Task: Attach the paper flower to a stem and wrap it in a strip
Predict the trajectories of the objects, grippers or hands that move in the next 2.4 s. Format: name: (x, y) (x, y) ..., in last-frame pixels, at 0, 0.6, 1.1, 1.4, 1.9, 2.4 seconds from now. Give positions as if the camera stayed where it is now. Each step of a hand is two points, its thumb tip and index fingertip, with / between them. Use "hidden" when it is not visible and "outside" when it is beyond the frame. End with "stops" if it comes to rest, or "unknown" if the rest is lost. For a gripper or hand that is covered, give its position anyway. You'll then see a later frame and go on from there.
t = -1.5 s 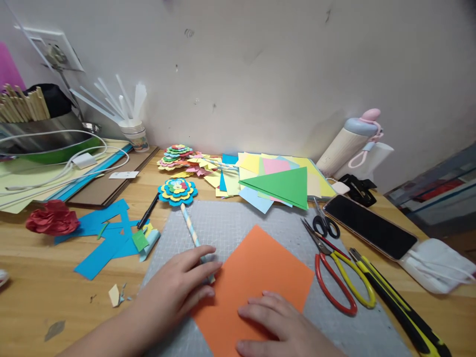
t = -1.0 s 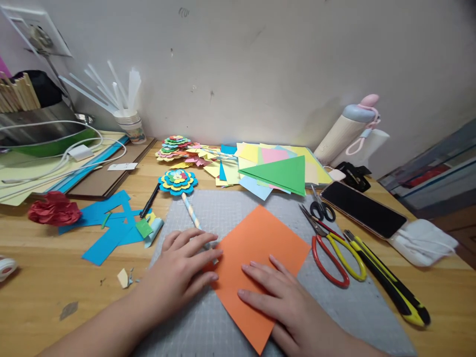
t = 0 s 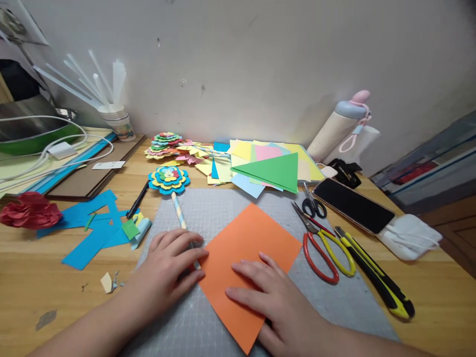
orange paper sheet: (248, 270) (246, 267) (244, 259) (254, 267) (260, 294) (259, 299)
yellow-handled scissors: (331, 245) (331, 245) (331, 245) (331, 245) (318, 234) (320, 225)
left hand: (201, 267)/(208, 255) (193, 257)/(205, 250) (206, 286)/(212, 265) (205, 283)/(215, 284) (210, 294)/(214, 298) (209, 296)/(216, 301)
right hand: (261, 320)/(227, 295) (261, 318)/(228, 294) (261, 308)/(237, 286) (274, 319)/(243, 295) (308, 251)/(317, 250) (323, 239)/(318, 235)

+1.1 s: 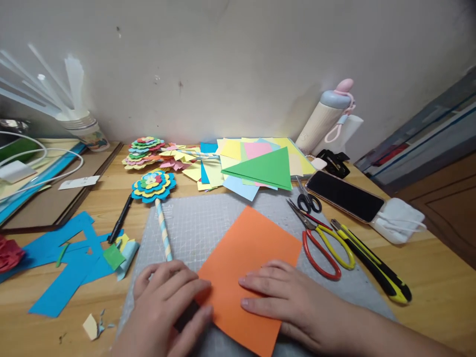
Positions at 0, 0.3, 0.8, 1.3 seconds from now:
orange paper sheet: (248, 275) (259, 282) (268, 311) (269, 318)
red-handled scissors: (312, 240) (312, 240) (318, 249) (314, 233)
yellow-handled scissors: (329, 239) (329, 239) (318, 232) (318, 221)
left hand: (209, 315)/(213, 289) (208, 311)/(219, 309) (214, 322)/(220, 325) (214, 325)/(222, 328)
right hand: (271, 329)/(243, 307) (286, 339)/(251, 317) (310, 252)/(318, 250) (322, 236)/(317, 232)

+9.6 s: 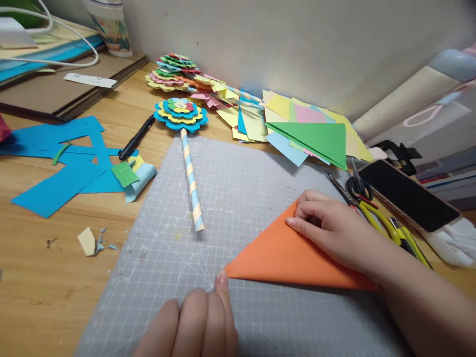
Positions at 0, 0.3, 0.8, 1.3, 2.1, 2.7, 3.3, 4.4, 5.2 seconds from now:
orange paper sheet: (295, 254) (295, 254) (300, 255) (302, 254) (304, 253) (302, 253) (302, 252) (315, 251) (313, 255)
right hand: (289, 217)/(305, 233) (289, 217)/(306, 233) (287, 217)/(304, 233) (288, 217)/(306, 232) (289, 218)/(308, 232) (289, 216)/(307, 232) (287, 216)/(307, 231) (263, 324)/(254, 273) (391, 315)/(365, 301)

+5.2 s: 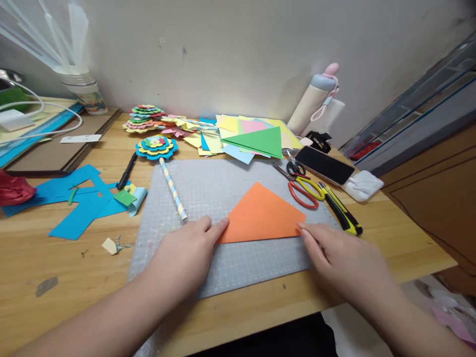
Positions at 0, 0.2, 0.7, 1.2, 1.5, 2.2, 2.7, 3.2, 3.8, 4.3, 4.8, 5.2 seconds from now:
orange paper sheet: (261, 217) (260, 216) (261, 216) (262, 216) (261, 213) (260, 210) (268, 216) (269, 222) (246, 221) (253, 224) (253, 228) (250, 256)
left hand: (206, 239)/(226, 223) (206, 240)/(226, 222) (208, 237)/(226, 228) (215, 239)/(227, 234) (210, 234)/(224, 222) (222, 234)/(225, 236) (219, 240)/(215, 252) (225, 244)/(225, 231) (228, 253)/(235, 258) (227, 254)/(236, 258) (236, 271)/(242, 274) (225, 253)/(231, 249)
right hand: (303, 235)/(299, 237) (262, 262)/(244, 244) (240, 278)/(225, 267) (222, 273)/(215, 268) (238, 261)/(225, 259) (242, 236)/(237, 236) (242, 248)/(237, 248) (282, 243)/(274, 242) (247, 256)/(248, 260) (293, 234)/(294, 235) (293, 243)/(288, 228) (273, 255)/(248, 242)

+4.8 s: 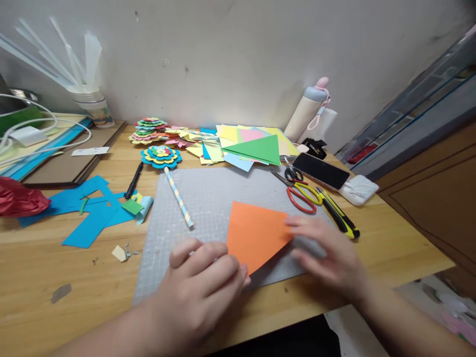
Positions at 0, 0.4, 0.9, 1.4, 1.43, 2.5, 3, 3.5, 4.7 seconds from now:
orange paper sheet: (254, 233) (253, 260) (249, 260) (247, 260) (247, 260) (230, 218) (227, 220) (225, 221) (231, 219)
left hand: (240, 273)/(246, 276) (228, 258)/(234, 253) (226, 257)/(228, 255) (223, 252)/(224, 255) (223, 252)/(224, 255) (216, 251)/(209, 255) (220, 268)/(225, 247) (219, 267)/(224, 246) (204, 272)/(222, 255)
right hand: (293, 246)/(287, 232) (275, 259)/(250, 246) (270, 285)/(248, 248) (267, 256)/(244, 245) (267, 254)/(247, 243) (242, 217)/(255, 228) (240, 217)/(234, 202) (239, 216)/(233, 205) (231, 267)/(222, 247)

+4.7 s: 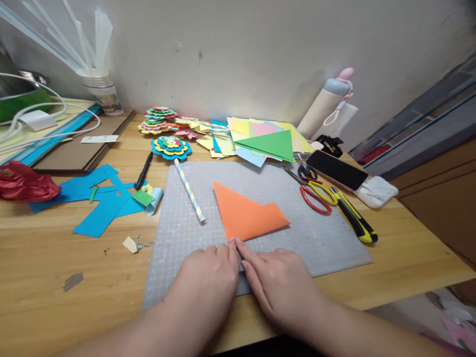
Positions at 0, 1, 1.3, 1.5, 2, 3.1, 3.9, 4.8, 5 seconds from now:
orange paper sheet: (244, 215) (245, 217) (245, 217) (245, 217) (246, 216) (245, 232) (279, 258) (257, 283) (254, 282)
left hand: (216, 268)/(233, 251) (222, 251)/(227, 255) (223, 245)/(226, 251) (222, 245)/(227, 252) (222, 245)/(229, 252) (248, 258)/(258, 261) (251, 279)/(261, 298) (236, 235)/(242, 244) (233, 241)/(234, 251)
right hand: (245, 265)/(234, 244) (293, 233)/(283, 233) (259, 278)/(242, 266) (258, 273)/(245, 269) (255, 272)/(247, 272) (274, 269)/(261, 262) (353, 268)/(364, 277) (257, 233)/(257, 240) (253, 236)/(252, 235)

